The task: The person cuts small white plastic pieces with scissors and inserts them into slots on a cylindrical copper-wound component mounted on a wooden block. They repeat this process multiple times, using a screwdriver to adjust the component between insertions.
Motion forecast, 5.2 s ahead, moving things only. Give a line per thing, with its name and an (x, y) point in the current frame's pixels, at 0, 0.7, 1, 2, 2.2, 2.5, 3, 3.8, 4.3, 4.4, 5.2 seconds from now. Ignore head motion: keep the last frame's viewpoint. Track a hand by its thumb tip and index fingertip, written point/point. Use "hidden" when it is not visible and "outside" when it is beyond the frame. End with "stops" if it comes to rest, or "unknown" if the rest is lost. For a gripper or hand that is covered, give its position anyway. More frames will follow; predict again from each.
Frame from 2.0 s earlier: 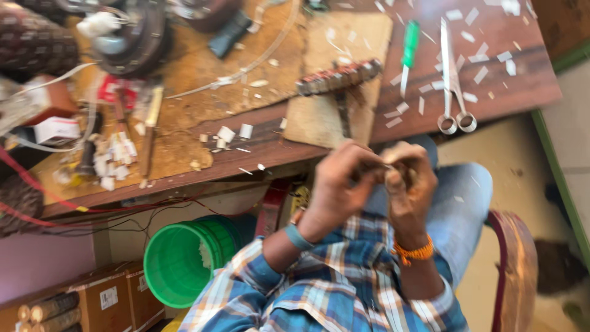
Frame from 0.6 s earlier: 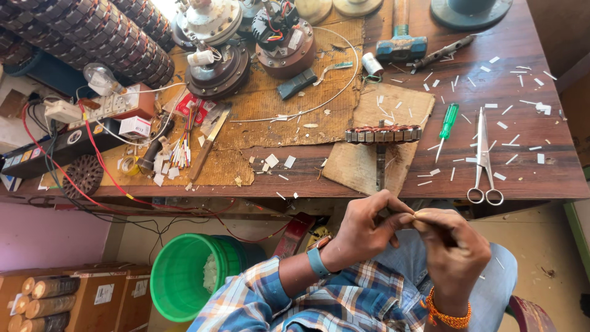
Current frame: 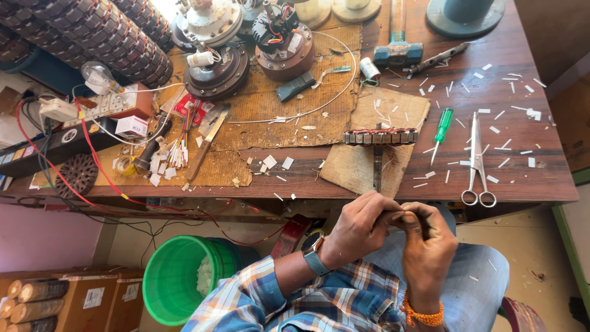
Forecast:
copper-wound stator with metal shaft: (380, 136) (380, 136) (380, 136) (384, 139) (385, 140) (392, 143) (402, 144) (402, 142) (401, 145) (400, 147) (387, 144)
small white plastic piece: hidden (389, 236) (392, 217) (399, 154) (399, 157) (404, 158) (410, 158) (411, 155) (406, 158) (403, 160) (393, 155)
left hand: (398, 213)/(398, 208) (383, 242)/(395, 224) (383, 242)/(380, 232) (383, 155)/(393, 124) (385, 157)/(398, 128) (395, 161)/(405, 132) (406, 161)/(410, 136) (395, 155)/(407, 137) (395, 159)/(411, 135) (395, 168)/(410, 135) (394, 158)/(383, 134)
right hand: (404, 210)/(403, 207) (400, 236)/(397, 234) (394, 238)/(391, 237) (406, 155)/(407, 154) (403, 155)/(406, 157) (409, 157)/(412, 158) (412, 163)/(412, 159) (409, 158)/(411, 156) (403, 161)/(419, 154) (400, 163)/(421, 145) (394, 154)/(402, 133)

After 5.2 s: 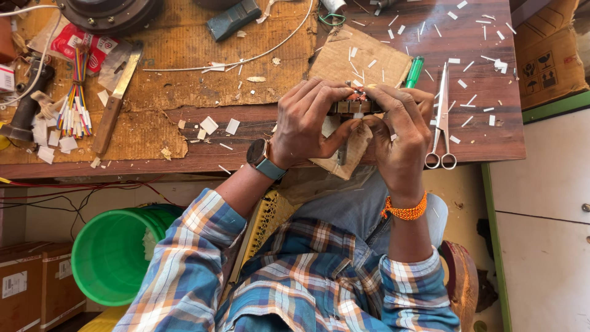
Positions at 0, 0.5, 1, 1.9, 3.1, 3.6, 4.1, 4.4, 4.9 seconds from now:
copper-wound stator with metal shaft: (352, 103) (355, 101) (353, 104) (358, 103) (361, 104) (361, 105) (372, 105) (360, 101) (363, 102)
green-handled screwdriver: (410, 83) (410, 83) (408, 90) (456, 137) (441, 133) (422, 109) (434, 90) (455, 95) (431, 127)
left hand: (358, 118)/(348, 91) (358, 118)/(350, 88) (353, 119)/(349, 98) (351, 126)/(359, 99) (368, 123)/(367, 81) (369, 123)/(371, 72) (370, 123)/(381, 88) (349, 127)/(362, 70) (355, 113)/(380, 84)
right hand: (358, 113)/(369, 89) (393, 101)/(397, 82) (417, 95)/(417, 83) (459, 141)/(449, 121) (423, 132)/(427, 111) (408, 103)/(416, 86) (429, 87)/(423, 77) (465, 94)/(454, 83) (421, 123)/(422, 107)

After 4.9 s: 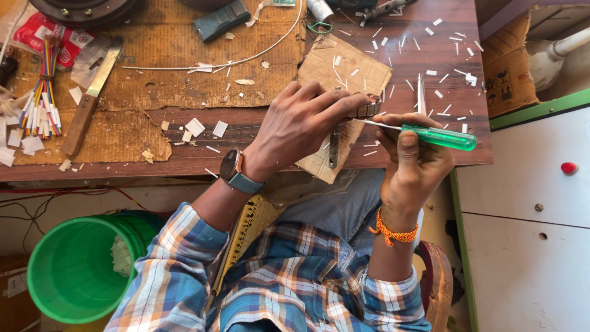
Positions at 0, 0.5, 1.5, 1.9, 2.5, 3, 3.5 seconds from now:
green-handled screwdriver: (416, 133) (404, 140) (403, 150) (437, 123) (371, 84) stops
left hand: (342, 118)/(367, 91) (343, 123)/(366, 95) (344, 125)/(356, 100) (346, 126)/(346, 102) (335, 126)/(346, 93) (340, 127)/(338, 80) (211, 134)/(215, 120)
right hand: (405, 129)/(405, 114) (383, 135)/(387, 122) (387, 140)/(394, 129) (416, 123)/(414, 115) (354, 125)/(357, 90) (349, 122)/(354, 85) (389, 117)/(395, 103)

